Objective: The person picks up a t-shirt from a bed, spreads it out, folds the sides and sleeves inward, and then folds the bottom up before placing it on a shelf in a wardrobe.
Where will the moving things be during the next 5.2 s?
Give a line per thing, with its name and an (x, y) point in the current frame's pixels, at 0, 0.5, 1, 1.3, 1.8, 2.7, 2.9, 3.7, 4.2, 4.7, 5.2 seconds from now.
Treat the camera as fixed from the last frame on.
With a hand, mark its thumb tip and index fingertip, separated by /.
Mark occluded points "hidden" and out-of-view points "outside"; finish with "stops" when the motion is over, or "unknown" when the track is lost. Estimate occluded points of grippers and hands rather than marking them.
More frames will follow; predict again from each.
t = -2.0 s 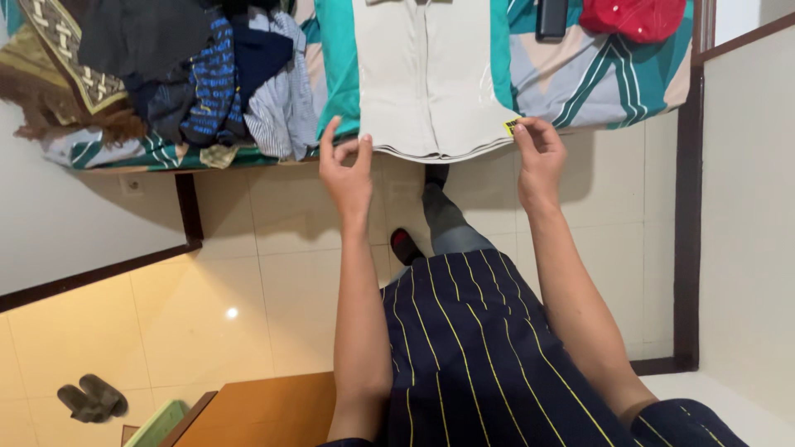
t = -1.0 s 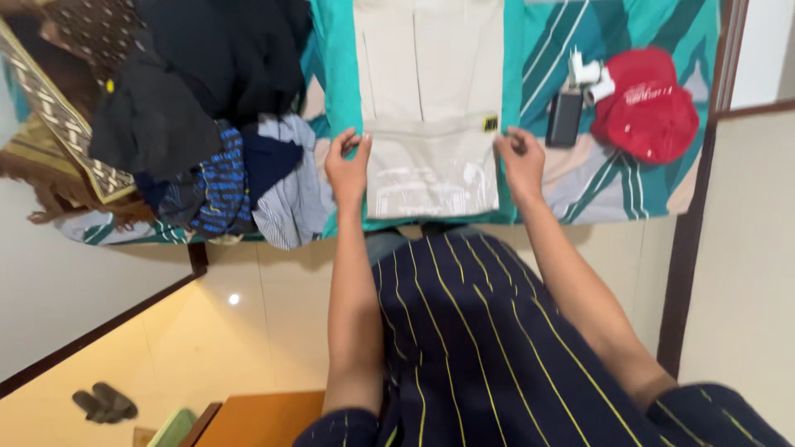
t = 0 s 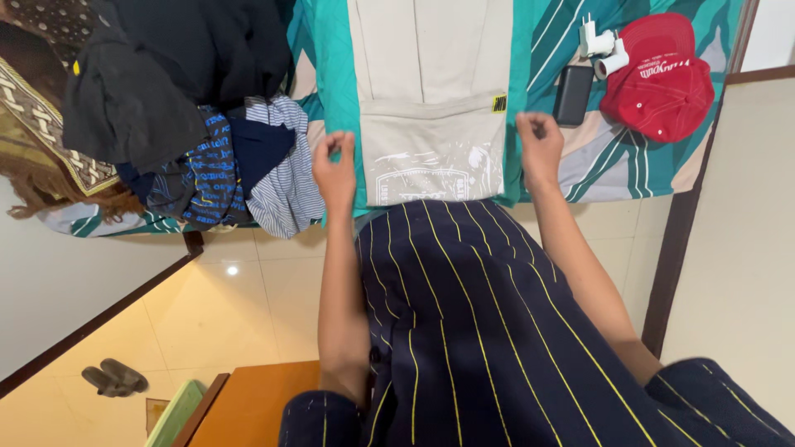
beige t-shirt with white print: (431, 97) (433, 117) (435, 118) (434, 112) (434, 128) (439, 185) (442, 183) (444, 103) (437, 97) (439, 92) outside
left hand: (351, 136)/(342, 134) (373, 200)/(359, 194) (376, 208)/(370, 209) (374, 213)/(368, 213) (368, 228)/(348, 215) (374, 292)/(375, 287) (376, 291)/(376, 285) (365, 69)/(356, 64) (357, 38)/(349, 39) (369, 32)/(357, 29) (339, 49)/(336, 23)
right hand: (519, 118)/(522, 118) (500, 181)/(506, 175) (499, 198)/(499, 198) (498, 196)/(500, 197) (512, 206)/(514, 201) (519, 279)/(518, 275) (526, 277)/(528, 276) (535, 62)/(540, 53) (509, 30)/(515, 27) (508, 25)/(516, 20) outside

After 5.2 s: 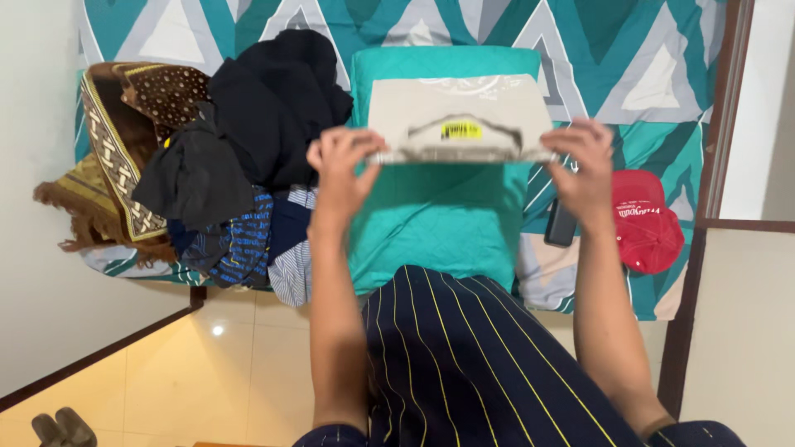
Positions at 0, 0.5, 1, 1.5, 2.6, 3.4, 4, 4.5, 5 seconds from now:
beige t-shirt with white print: (460, 120) (447, 165) (447, 165) (447, 165) (446, 161) (455, 182) stops
left hand: (380, 170)/(382, 154) (393, 232)/(389, 209) (450, 154)/(436, 119) (422, 135)/(400, 105) (387, 186)/(377, 187) (418, 249)/(410, 250) (385, 195)/(382, 195) (385, 186)/(381, 189) (385, 186)/(367, 173)
right hand: (545, 162)/(548, 146) (515, 219)/(518, 202) (456, 160)/(467, 124) (454, 138)/(477, 106) (502, 184)/(509, 185) (527, 190)/(530, 189) (401, 236)/(411, 223) (396, 230)/(397, 227) (418, 209)/(422, 206)

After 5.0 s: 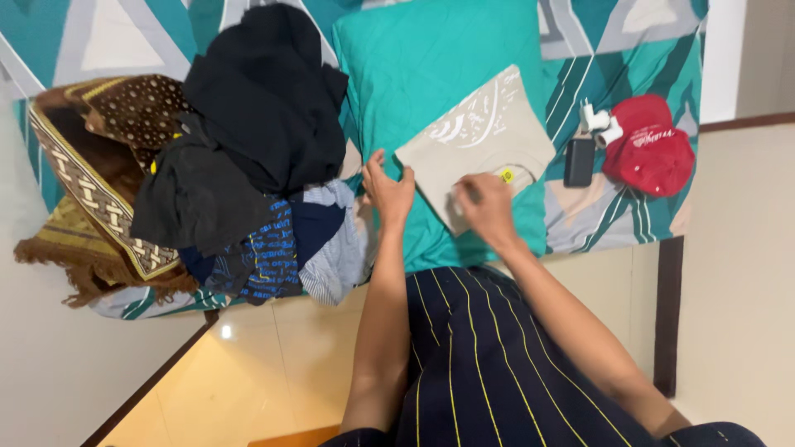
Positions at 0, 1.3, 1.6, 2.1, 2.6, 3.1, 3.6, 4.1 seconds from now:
beige t-shirt with white print: (477, 147) (457, 139) (452, 141) (466, 148) (457, 149) (493, 127) (516, 191) (471, 158)
left hand: (411, 170)/(388, 160) (437, 241)/(424, 239) (418, 200)/(405, 196) (452, 76)/(442, 47) (466, 80)/(464, 57) (411, 122)/(409, 98) (446, 193)/(426, 182) (406, 167)/(391, 161)
right hand: (459, 189)/(462, 185) (509, 117)/(522, 92) (527, 166)/(536, 155) (523, 173)/(529, 179) (517, 163)/(532, 167) (569, 138)/(591, 125) (617, 131)/(625, 115) (539, 136)/(547, 124)

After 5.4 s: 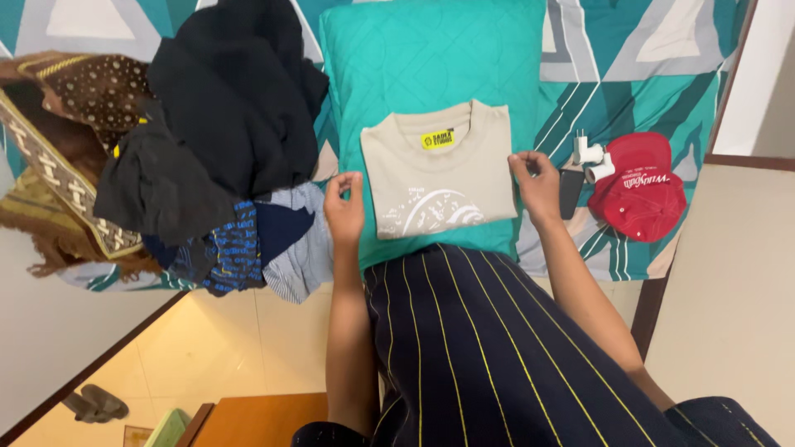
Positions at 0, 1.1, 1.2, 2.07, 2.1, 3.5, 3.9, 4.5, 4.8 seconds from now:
left hand: (358, 176)/(354, 174) (383, 236)/(372, 222) (383, 233)/(376, 223) (384, 217)/(375, 211) (383, 215)/(374, 208) (370, 135)/(354, 120) (371, 142)/(354, 133) (430, 154)/(405, 116) (414, 153)/(388, 117)
right hand: (512, 158)/(516, 158) (511, 208)/(513, 205) (511, 207)/(511, 207) (518, 200)/(523, 197) (518, 197)/(523, 193) (500, 117)/(507, 110) (504, 115)/(509, 108) (463, 141)/(476, 101) (461, 137)/(478, 97)

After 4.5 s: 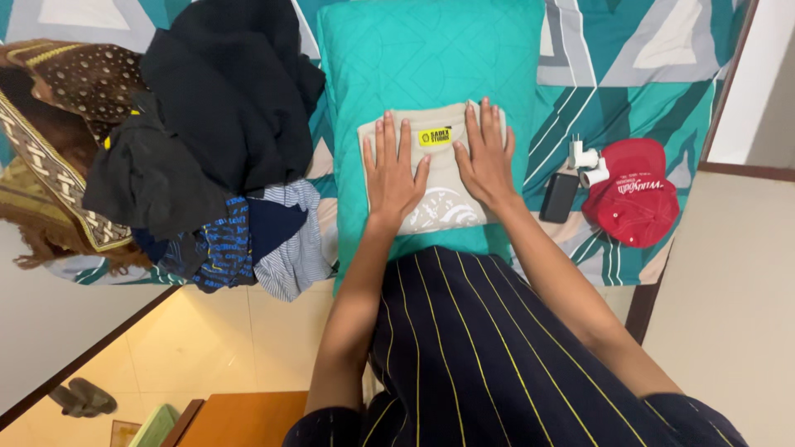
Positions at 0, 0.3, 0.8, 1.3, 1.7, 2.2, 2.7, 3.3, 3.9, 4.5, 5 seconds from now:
left hand: (424, 157)/(399, 118) (408, 155)/(382, 118) (406, 150)/(378, 116) (427, 220)/(404, 188) (430, 213)/(405, 177) (407, 213)/(379, 180) (403, 195)/(369, 165) (419, 157)/(380, 122) (382, 131)/(349, 108) (370, 141)/(363, 128) (362, 196)/(354, 182)
right hand: (457, 145)/(471, 105) (455, 141)/(474, 101) (451, 153)/(471, 112) (449, 220)/(468, 179) (437, 216)/(461, 171) (458, 202)/(490, 164) (462, 191)/(496, 154) (446, 151)/(482, 111) (488, 126)/(509, 103) (503, 129)/(506, 118) (537, 168)/(547, 148)

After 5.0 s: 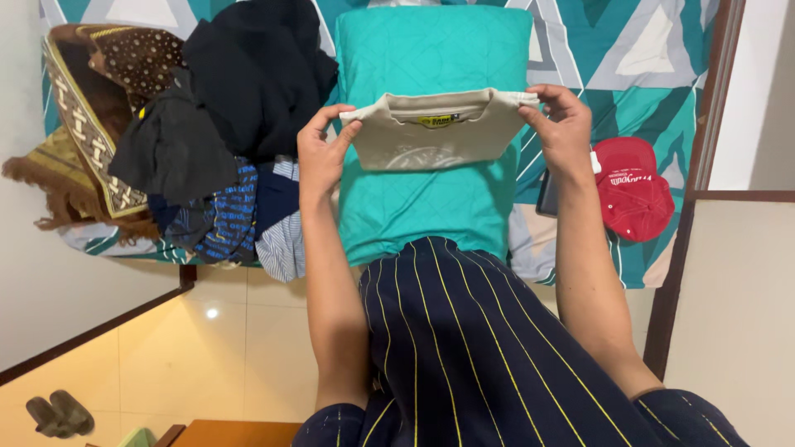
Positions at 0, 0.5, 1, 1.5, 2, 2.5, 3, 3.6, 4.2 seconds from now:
beige t-shirt with white print: (435, 130) (441, 193) (441, 202) (435, 160) (437, 156) stops
left hand: (361, 124)/(354, 113) (365, 207)/(351, 192) (377, 195)/(369, 184) (370, 118)/(365, 115) (377, 103)/(366, 102) (436, 161)/(410, 123) (445, 173)/(412, 128) (439, 203)/(404, 155) (374, 216)/(366, 210)
right hand: (520, 111)/(529, 92) (535, 175)/(546, 157) (515, 175)/(520, 162) (504, 112)/(508, 113) (494, 93)/(500, 99) (437, 150)/(459, 109) (441, 149)/(465, 108) (443, 192)/(466, 150) (499, 204)/(502, 204)

